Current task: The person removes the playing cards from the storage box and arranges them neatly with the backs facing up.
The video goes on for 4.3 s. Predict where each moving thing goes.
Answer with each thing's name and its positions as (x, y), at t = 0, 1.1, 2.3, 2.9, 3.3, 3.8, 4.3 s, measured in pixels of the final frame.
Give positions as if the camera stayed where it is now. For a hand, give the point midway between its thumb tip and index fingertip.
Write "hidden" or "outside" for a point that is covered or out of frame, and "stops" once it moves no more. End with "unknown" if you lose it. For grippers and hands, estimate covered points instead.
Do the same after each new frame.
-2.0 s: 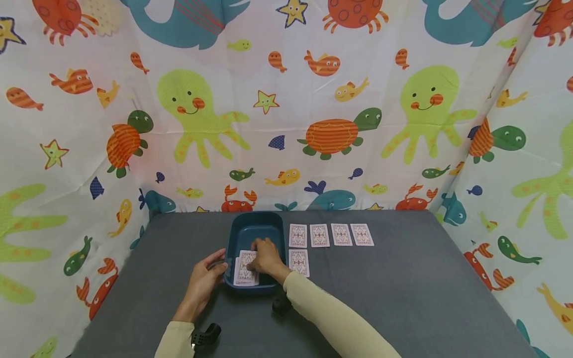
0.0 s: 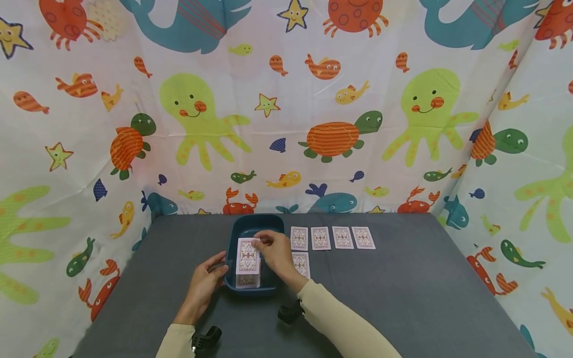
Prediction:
red-patterned playing card: (248, 256) (271, 261) (308, 266) (321, 265) stops
right hand: (256, 238) (277, 242) (314, 248) (327, 248) stops

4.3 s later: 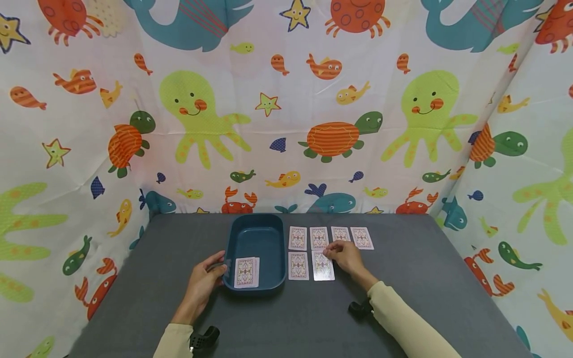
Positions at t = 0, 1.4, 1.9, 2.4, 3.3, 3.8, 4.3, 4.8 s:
right hand: (327, 251) (330, 244) (321, 238) (309, 235) (270, 239) (254, 240) (249, 243) (245, 250)

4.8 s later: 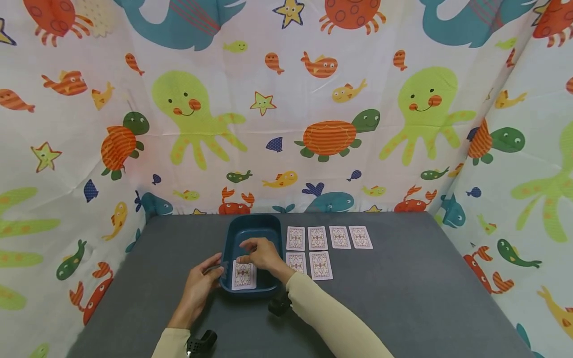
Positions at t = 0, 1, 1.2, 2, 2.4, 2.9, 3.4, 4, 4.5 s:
red-patterned playing card: (243, 274) (242, 274) (242, 274) (239, 268) (238, 263) (237, 258) (236, 256) (248, 255) (264, 257)
right hand: (243, 252) (248, 263) (249, 264) (248, 253) (248, 248) (248, 243) (247, 240) (257, 238) (273, 239)

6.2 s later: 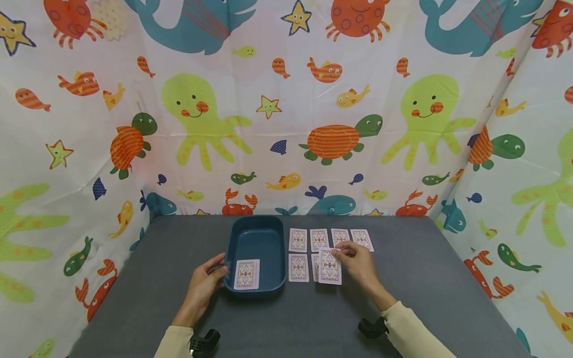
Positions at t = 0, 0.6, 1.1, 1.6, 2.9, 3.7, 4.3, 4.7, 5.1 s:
red-patterned playing card: (329, 266) (344, 266) stops
right hand: (335, 249) (348, 250) (352, 252) (351, 253) (350, 247) (334, 241) (311, 235) (298, 233) (280, 235)

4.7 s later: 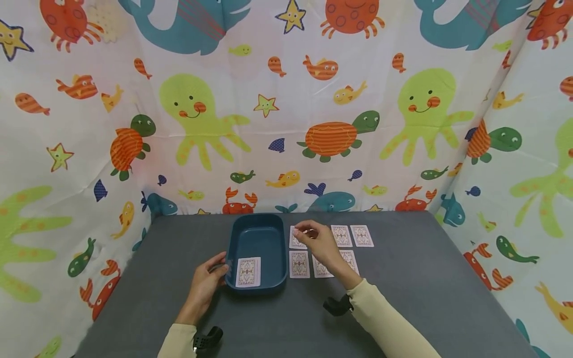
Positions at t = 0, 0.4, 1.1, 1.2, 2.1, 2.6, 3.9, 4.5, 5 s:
red-patterned playing card: (246, 271) (246, 271) (246, 271) (246, 271) (246, 271) (246, 271) (246, 267) (246, 256) (253, 253)
right hand: (298, 230) (280, 232) (258, 239) (256, 239) (250, 248) (251, 255) (253, 252) (254, 240) (262, 236)

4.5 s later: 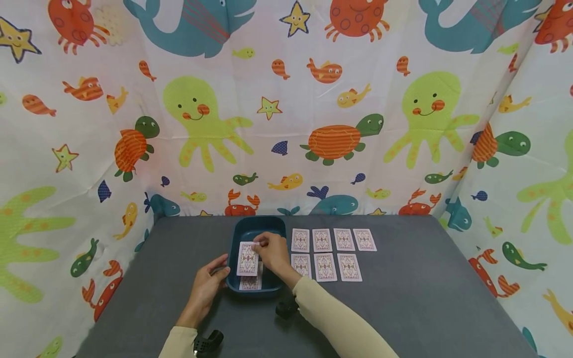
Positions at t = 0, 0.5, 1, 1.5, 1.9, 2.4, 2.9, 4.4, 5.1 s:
red-patterned playing card: (248, 259) (255, 255) (269, 257) (290, 259) (305, 265) (323, 268) (341, 268) (372, 266) (371, 266)
right hand: (256, 242) (264, 239) (279, 240) (298, 243) (313, 248) (330, 251) (347, 251) (377, 251) (375, 252)

